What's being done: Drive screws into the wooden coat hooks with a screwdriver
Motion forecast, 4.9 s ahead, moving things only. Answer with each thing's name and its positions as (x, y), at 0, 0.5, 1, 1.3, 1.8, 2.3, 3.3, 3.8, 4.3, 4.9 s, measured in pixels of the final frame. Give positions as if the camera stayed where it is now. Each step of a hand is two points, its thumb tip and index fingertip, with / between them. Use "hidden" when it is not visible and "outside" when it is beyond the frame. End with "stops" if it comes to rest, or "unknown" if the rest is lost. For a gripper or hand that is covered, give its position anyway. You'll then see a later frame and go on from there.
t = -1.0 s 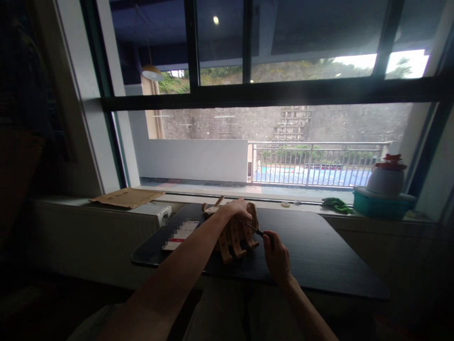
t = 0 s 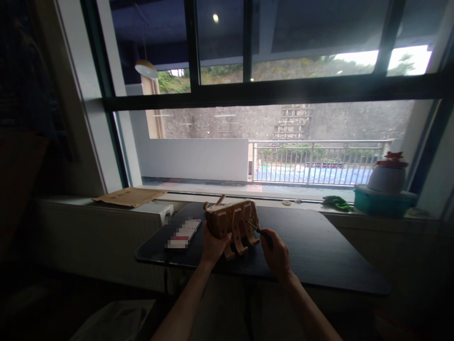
left hand: (230, 233)/(212, 218) (229, 232)/(214, 218) (228, 234)/(219, 223) (228, 234)/(219, 223) (227, 235)/(220, 222) (227, 236)/(220, 222) (227, 236)/(219, 223) (227, 236)/(219, 222) (227, 236)/(220, 223) (197, 238)/(194, 223)
right hand: (263, 237)/(262, 231) (263, 237)/(261, 231) (259, 229)/(257, 226) (259, 229)/(259, 223) (259, 227)/(258, 225) (262, 231)/(257, 232) (259, 231)/(260, 226) (258, 235)/(257, 231) (258, 231)/(260, 227) (261, 231)/(257, 227)

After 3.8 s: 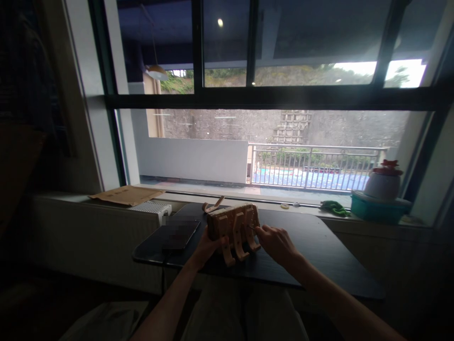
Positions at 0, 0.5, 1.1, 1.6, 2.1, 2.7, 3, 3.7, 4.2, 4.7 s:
left hand: (227, 238)/(219, 224) (227, 238)/(219, 225) (197, 239)/(194, 224) (229, 236)/(215, 220) (228, 236)/(218, 223) stops

